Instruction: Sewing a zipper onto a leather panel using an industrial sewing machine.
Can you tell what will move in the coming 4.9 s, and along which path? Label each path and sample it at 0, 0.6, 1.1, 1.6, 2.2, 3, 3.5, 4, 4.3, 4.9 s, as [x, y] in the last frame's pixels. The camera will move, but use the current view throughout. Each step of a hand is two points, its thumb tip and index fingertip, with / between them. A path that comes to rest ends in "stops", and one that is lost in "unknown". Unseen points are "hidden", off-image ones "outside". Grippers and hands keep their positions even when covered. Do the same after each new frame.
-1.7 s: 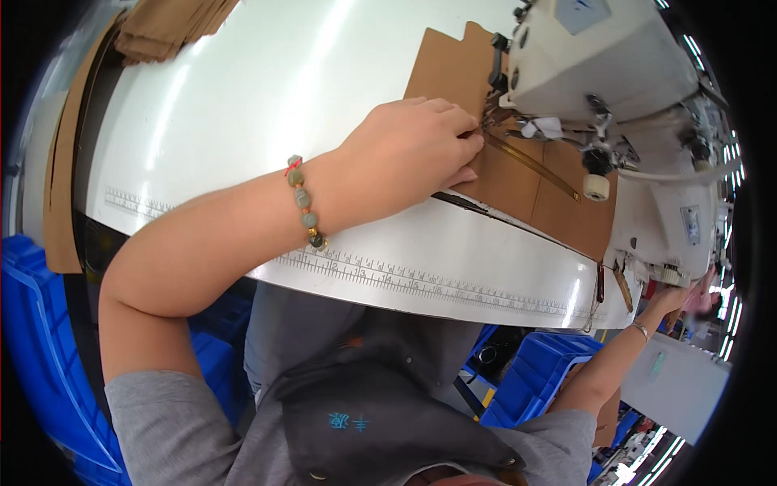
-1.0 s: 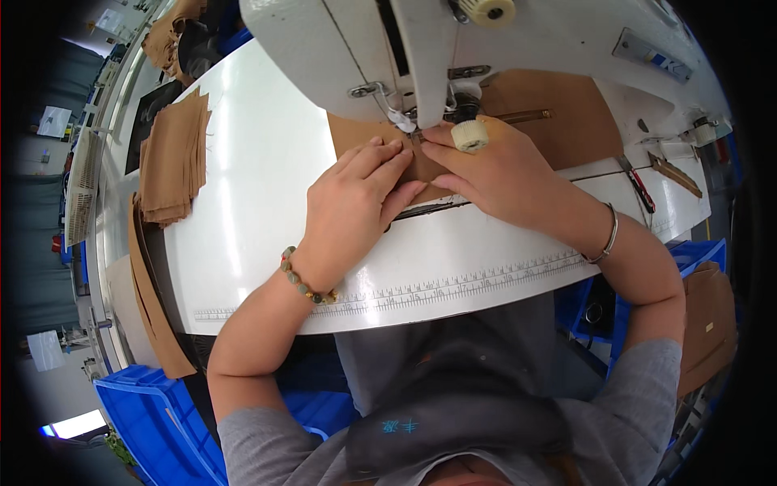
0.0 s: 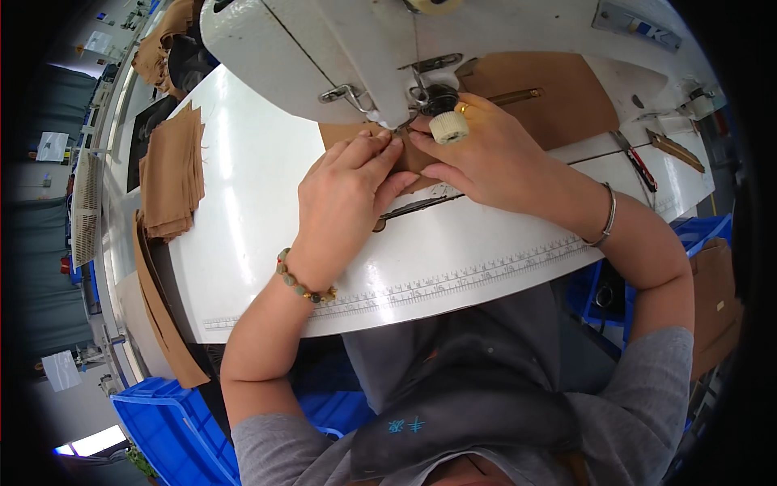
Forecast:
brown leather panel with brass zipper: [483, 115] [483, 115] [480, 117] [468, 224] [472, 224] [472, 224] [474, 223] [473, 215] [473, 218] [467, 208]
left hand: [407, 177]/[395, 146] [406, 170]/[396, 146] [402, 169]/[392, 146] [410, 199]/[397, 161] [425, 212]/[407, 158] [427, 218]/[399, 155] [426, 225]/[402, 158] [399, 232]/[390, 179] [365, 283]/[361, 253] [426, 302]/[433, 286]
right hand: [427, 175]/[420, 141] [428, 170]/[415, 136] [449, 139]/[459, 123] [434, 211]/[424, 157] [443, 210]/[427, 154] [450, 218]/[430, 142] [448, 218]/[428, 141] [477, 318]/[452, 251] [488, 324]/[452, 295] [513, 313]/[470, 286]

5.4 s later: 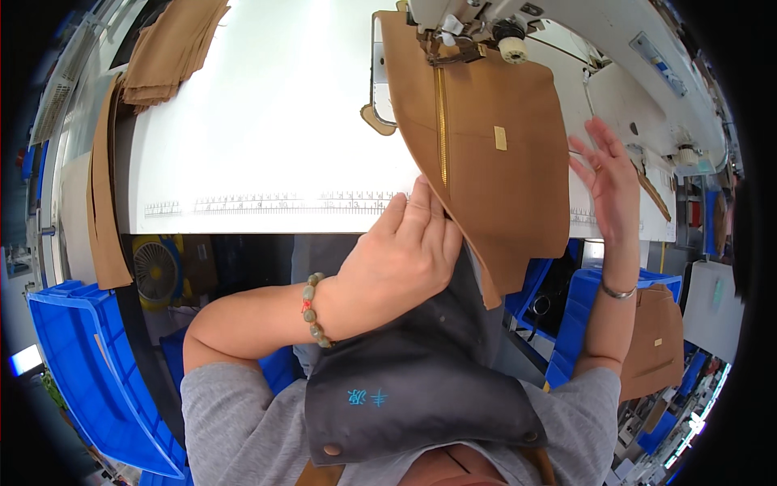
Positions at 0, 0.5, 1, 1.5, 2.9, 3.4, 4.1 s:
brown leather panel with brass zipper: [480, 146] [488, 152] [486, 145] [475, 156] [467, 162] [470, 162] [463, 134]
left hand: [428, 241]/[439, 208] [429, 245]/[433, 212] [421, 249]/[434, 217] [413, 259]/[431, 226] [415, 228]/[428, 135] [422, 228]/[435, 140] [422, 168]/[428, 88]
right hand: [602, 146]/[586, 121] [525, 233]/[529, 200] [517, 144]/[514, 114] [561, 139]/[558, 115] [446, 216]/[451, 148] [452, 217]/[452, 146] [443, 160]/[446, 95]

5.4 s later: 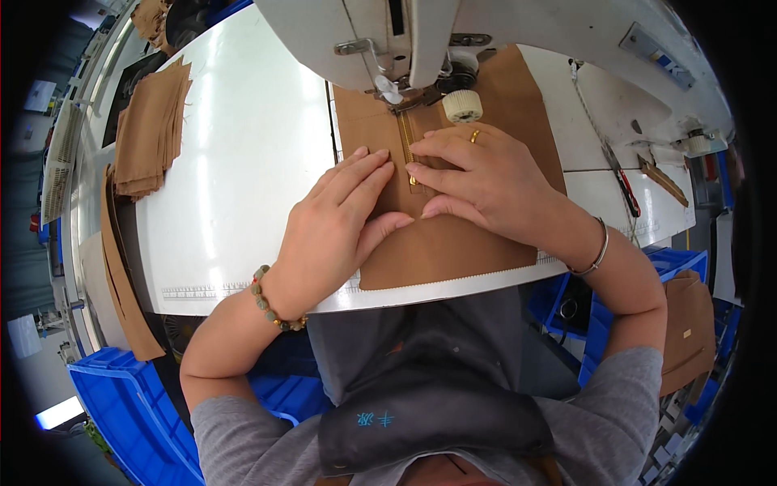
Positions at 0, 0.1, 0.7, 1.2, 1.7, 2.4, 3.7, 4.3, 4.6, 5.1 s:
brown leather panel with brass zipper: [443, 164] [443, 163] [446, 159] [437, 139] [436, 141] [429, 137] [430, 136] [430, 147] [430, 148] [424, 139]
left hand: [400, 225]/[387, 163] [404, 231]/[392, 169] [406, 230]/[402, 166] [404, 180]/[394, 129] [406, 175]/[393, 126] [325, 145]/[358, 114] [351, 161]/[342, 151] [401, 204]/[398, 144] [398, 205]/[395, 145] [403, 196]/[398, 138]
right hand: [430, 214]/[420, 172] [430, 212]/[419, 170] [430, 209]/[427, 166] [425, 164]/[420, 127] [428, 164]/[416, 123] [426, 199]/[411, 174] [419, 181]/[404, 141] [440, 135]/[444, 138] [437, 132]/[429, 129] [423, 168]/[417, 135]

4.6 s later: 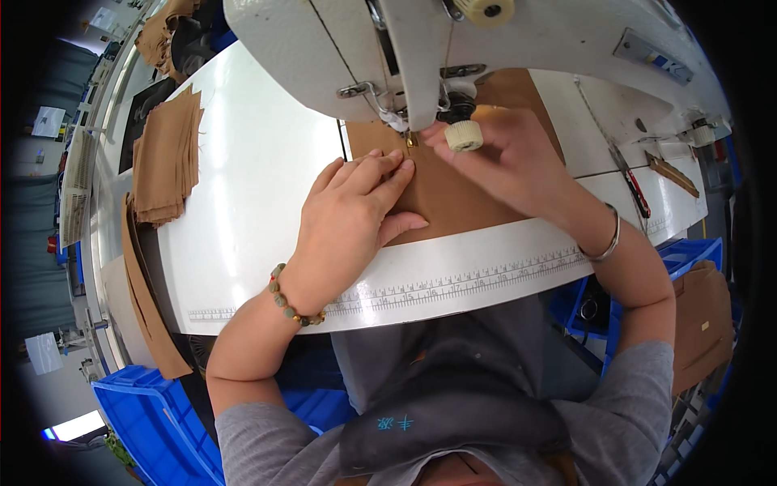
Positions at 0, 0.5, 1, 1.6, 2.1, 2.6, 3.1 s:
brown leather panel with brass zipper: [439, 166] [433, 157] [435, 153] [436, 150] [436, 148] [446, 159] [476, 175]
left hand: [413, 224]/[406, 165] [417, 215]/[408, 158] [414, 200]/[401, 150] [415, 197]/[399, 145] [415, 197]/[397, 146] [413, 193]/[396, 145] [411, 210]/[397, 152]
right hand: [445, 151]/[437, 148] [435, 186]/[426, 154] [434, 175]/[436, 156] [432, 172]/[432, 149] [432, 171]/[432, 149] [458, 149]/[460, 126] [447, 261]/[436, 218]

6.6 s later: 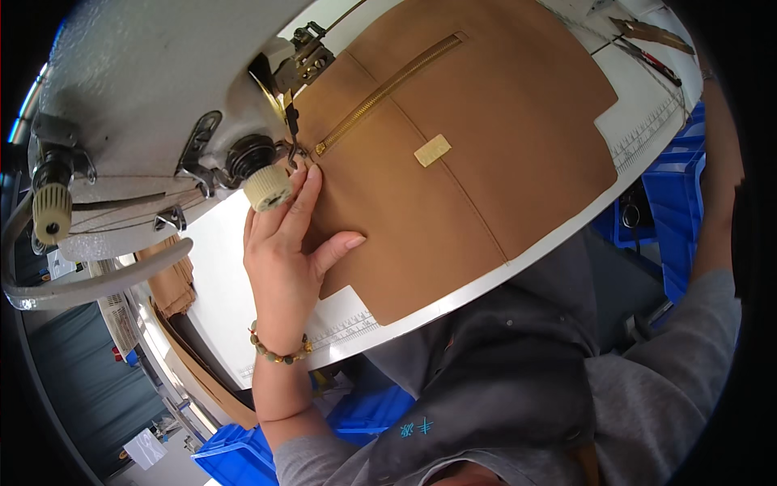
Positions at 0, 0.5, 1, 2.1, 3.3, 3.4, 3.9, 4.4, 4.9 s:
brown leather panel with brass zipper: [443, 158] [432, 153] [419, 160] [416, 153] [415, 150] [413, 149] [415, 151] [412, 147] [435, 117]
left hand: [361, 239]/[312, 171] [366, 231]/[315, 168] [375, 226]/[323, 165] [371, 221]/[324, 164] [367, 209]/[319, 156] [365, 210]/[318, 157] [369, 214]/[322, 159] [368, 210]/[320, 155] [331, 188]/[324, 148]

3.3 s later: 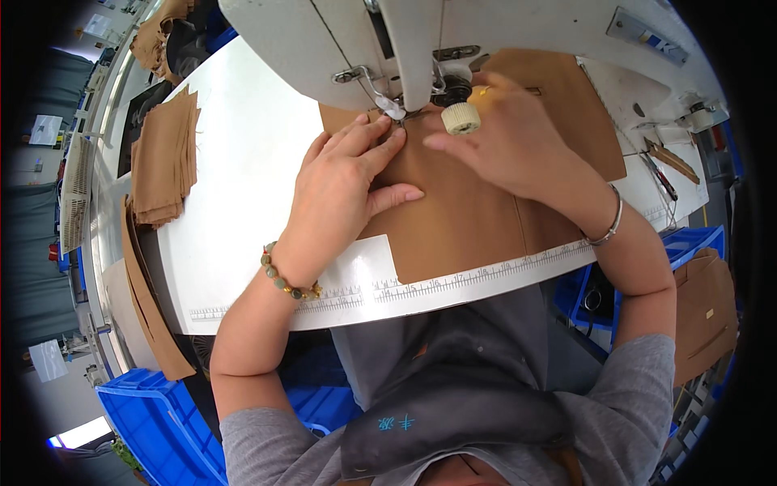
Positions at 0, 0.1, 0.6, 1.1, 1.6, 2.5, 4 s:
brown leather panel with brass zipper: [480, 164] [477, 164] [478, 165] [476, 162] [501, 148] [486, 145] [455, 261]
red and black thread snips: [660, 176] [660, 176] [660, 176] [660, 176] [660, 176] [660, 176] [453, 149]
left hand: [416, 194]/[397, 132] [415, 194]/[396, 133] [416, 199]/[397, 136] [416, 196]/[395, 132] [392, 163]/[402, 128] [395, 191]/[400, 137] [427, 328]/[413, 270]
right hand: [437, 132]/[446, 117] [459, 94]/[470, 91] [463, 66]/[473, 70] [460, 130]/[498, 123] [309, 223]/[375, 45] [367, 285]/[325, 203] [464, 157]/[462, 143]

